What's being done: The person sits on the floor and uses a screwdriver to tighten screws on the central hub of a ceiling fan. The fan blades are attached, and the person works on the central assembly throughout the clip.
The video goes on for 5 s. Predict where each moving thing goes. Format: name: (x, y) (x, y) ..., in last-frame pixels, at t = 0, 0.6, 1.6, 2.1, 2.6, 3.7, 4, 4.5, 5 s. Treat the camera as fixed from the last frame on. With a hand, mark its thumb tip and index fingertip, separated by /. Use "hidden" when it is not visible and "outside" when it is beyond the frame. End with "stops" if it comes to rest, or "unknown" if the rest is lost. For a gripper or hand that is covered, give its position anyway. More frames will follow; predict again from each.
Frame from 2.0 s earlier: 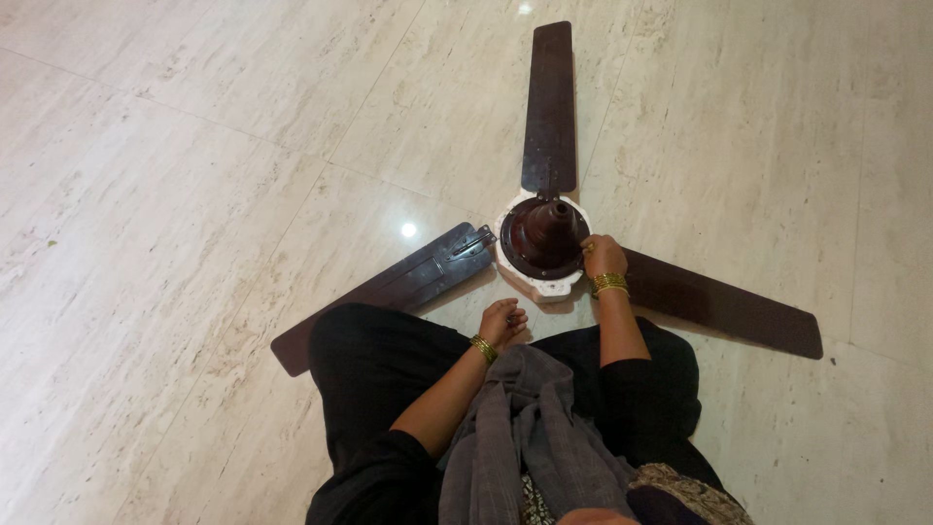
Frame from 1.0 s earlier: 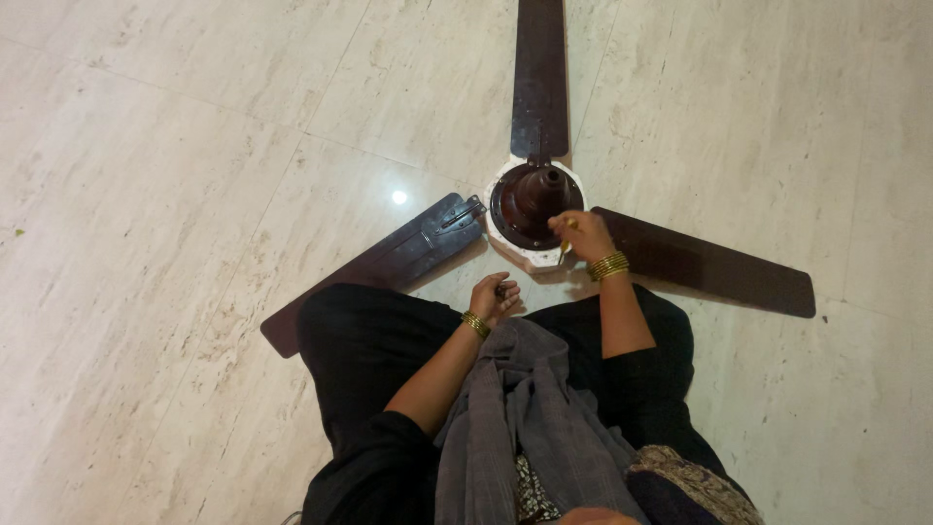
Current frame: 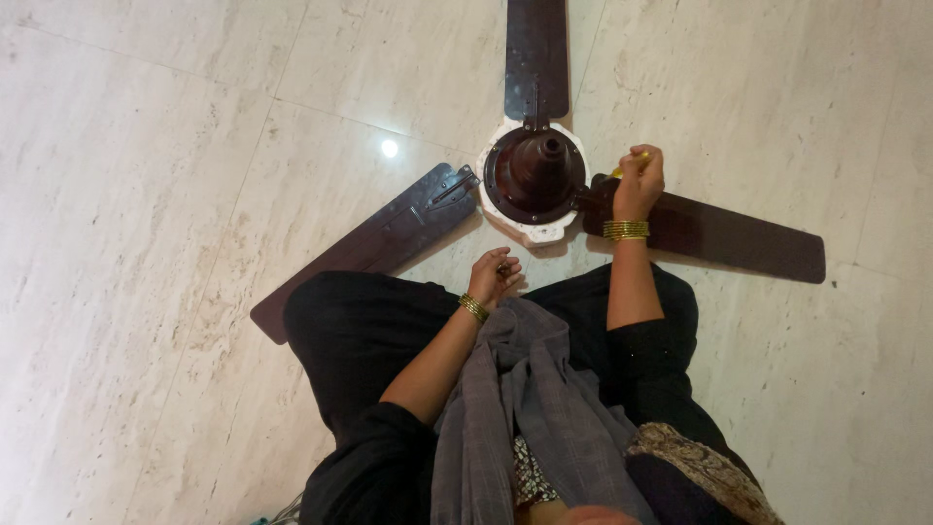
yellow-handled screwdriver: (627, 166) (597, 239) (600, 249) (613, 241) (538, 233) (392, 240) (377, 247) (392, 252) hidden
brown fan blade: (706, 233) (706, 233) (699, 240) (688, 217) (613, 168) (391, 167) (386, 162) stops
right hand: (630, 156)/(633, 151) (629, 210)/(607, 213) (621, 212)/(618, 225) (630, 209)/(622, 222) (521, 212)/(524, 224) (363, 223)/(376, 226) (359, 244)/(361, 246) (391, 260)/(390, 243) (399, 254)/(399, 245)

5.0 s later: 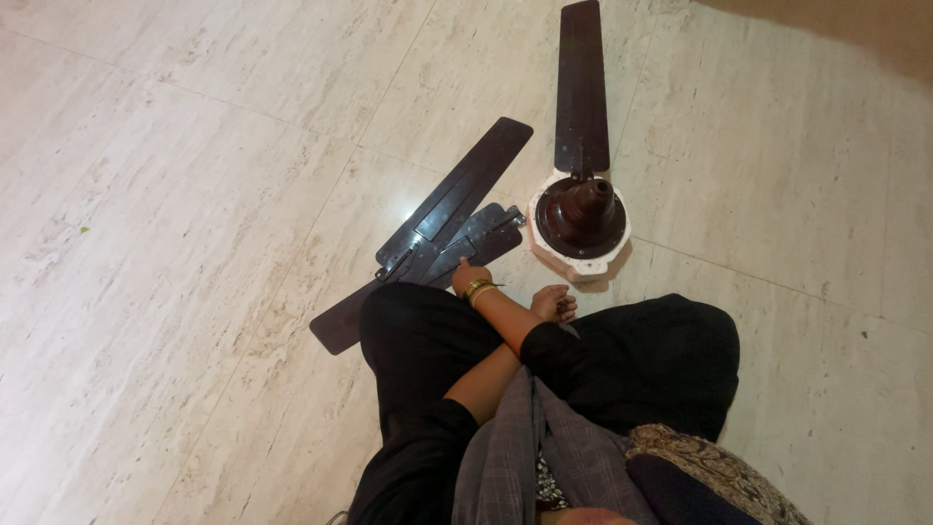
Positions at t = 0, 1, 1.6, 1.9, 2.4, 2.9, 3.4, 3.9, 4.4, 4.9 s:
yellow-handled screwdriver: hidden hidden hidden hidden hidden hidden (554, 496) (628, 346) (666, 270) (689, 223)
brown fan blade: (456, 194) (456, 194) (457, 162) (435, 213) (431, 224) (437, 235) stops
brown fan blade: (423, 274) (453, 230) (470, 232) stops
left hand: (567, 282)/(571, 281) (577, 282)/(580, 277) (583, 285)/(588, 280) (586, 290)/(591, 284) (590, 292)/(595, 285) (582, 286)/(584, 281) (569, 292)/(576, 289) (572, 293)/(577, 288) (574, 293)/(579, 287) (557, 266)/(563, 261)
right hand: (461, 283)/(460, 275) (492, 228)/(490, 203) (439, 267)/(426, 246) (424, 276)/(406, 246) (440, 267)/(460, 224) (441, 255)/(410, 265) outside outside/(531, 492) (567, 387)/(543, 382) (686, 202)/(689, 189)

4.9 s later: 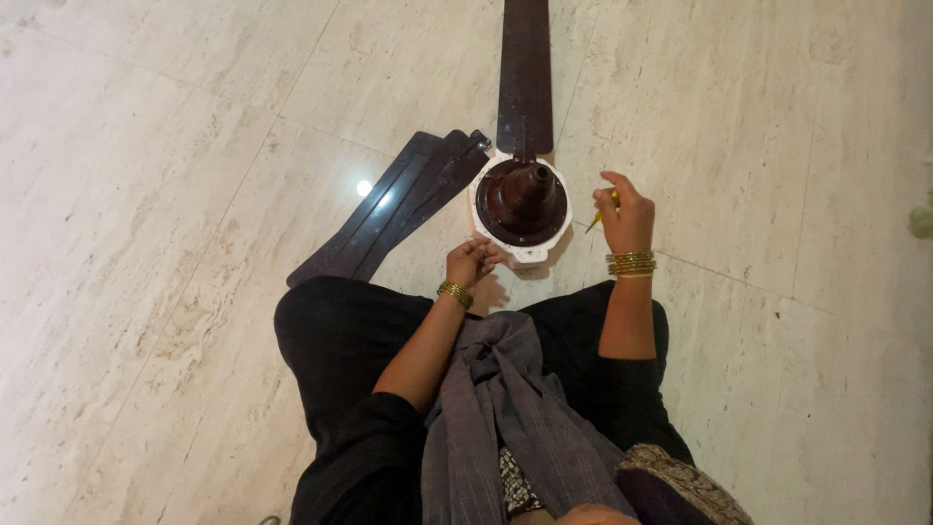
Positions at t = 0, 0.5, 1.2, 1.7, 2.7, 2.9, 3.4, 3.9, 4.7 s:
yellow-handled screwdriver: (601, 213) (602, 167) (571, 139) (557, 138) (558, 135) (556, 138) (559, 142) (546, 156) hidden
brown fan hub with attached blade: (520, 200) (520, 200) (520, 200) (520, 200) (520, 200) (520, 200) (520, 200) (520, 200) (500, 201)
white foam base: (519, 229) (519, 229) (519, 229) (519, 229) (519, 229) (519, 229) (519, 229) (519, 229) (483, 231)
left hand: (483, 248)/(489, 242) (491, 258)/(498, 253) (487, 256)/(494, 256) (488, 256)/(492, 254) (489, 260)/(491, 259) (489, 261)/(492, 261) (490, 263)/(493, 263) (489, 265)/(491, 267) (461, 247)/(465, 248)
right hand: (598, 192)/(602, 179) (601, 164)/(622, 143) (572, 137)/(580, 124) (561, 136)/(568, 122) (558, 133)/(566, 122) (562, 132)/(570, 121) (566, 140)/(575, 139) (549, 134)/(556, 137) (489, 162)/(496, 162)

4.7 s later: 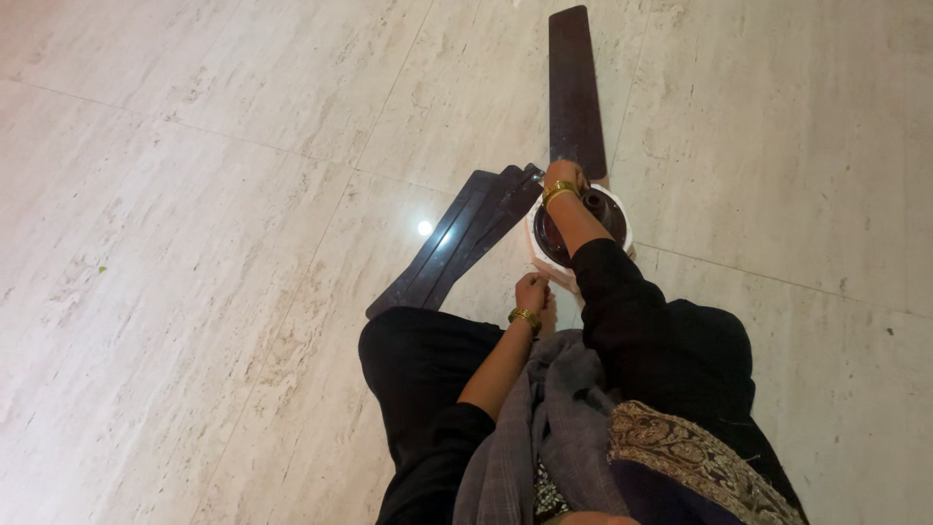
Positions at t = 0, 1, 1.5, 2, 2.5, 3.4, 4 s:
yellow-handled screwdriver: hidden hidden hidden (542, 243) (563, 230) (609, 202) (613, 205)
brown fan hub with attached blade: (582, 223) (564, 254) (558, 276) (569, 278) (570, 274) (575, 276) (585, 275)
white foam base: (570, 255) (555, 279) (554, 288) (566, 289) (568, 286) (583, 284) (583, 284)
small dark screws: hidden hidden (504, 260) (503, 261) (504, 259) (513, 263) (523, 262)
left hand: (547, 273)/(550, 273) (507, 256)/(511, 251) (512, 252)/(514, 247) (513, 253)/(516, 249) (513, 252)/(517, 247) (525, 256)/(527, 253) (534, 254)/(536, 252)
right hand: (567, 186)/(574, 185) (567, 201)/(579, 201) (555, 235)/(565, 234) (548, 252)/(560, 248) (532, 257)/(555, 249) (616, 215)/(603, 193) (606, 209)/(606, 205)

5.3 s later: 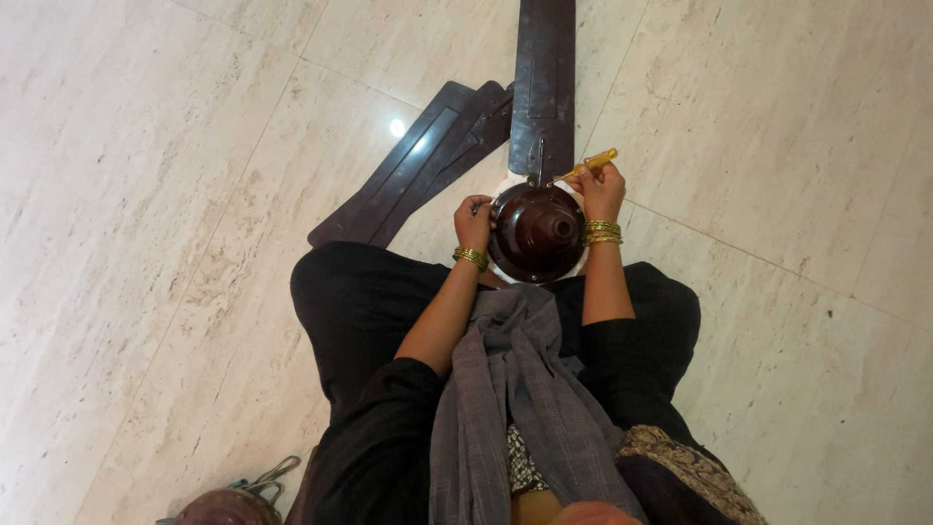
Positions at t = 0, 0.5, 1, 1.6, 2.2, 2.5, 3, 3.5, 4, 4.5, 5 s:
yellow-handled screwdriver: (589, 165) (583, 162) (573, 173) (563, 177) (567, 178) (566, 173) (568, 174) (570, 175) (572, 177) (570, 187) (569, 189)
right hand: (582, 166)/(584, 161) (576, 164)/(582, 155) (571, 163)/(584, 155) (560, 172)/(568, 161) (570, 172)/(573, 165) (569, 155)/(566, 152) (591, 159)/(588, 167) (543, 174)/(564, 184) (567, 153)/(581, 164) (572, 183)/(571, 173) (573, 185)/(580, 173)

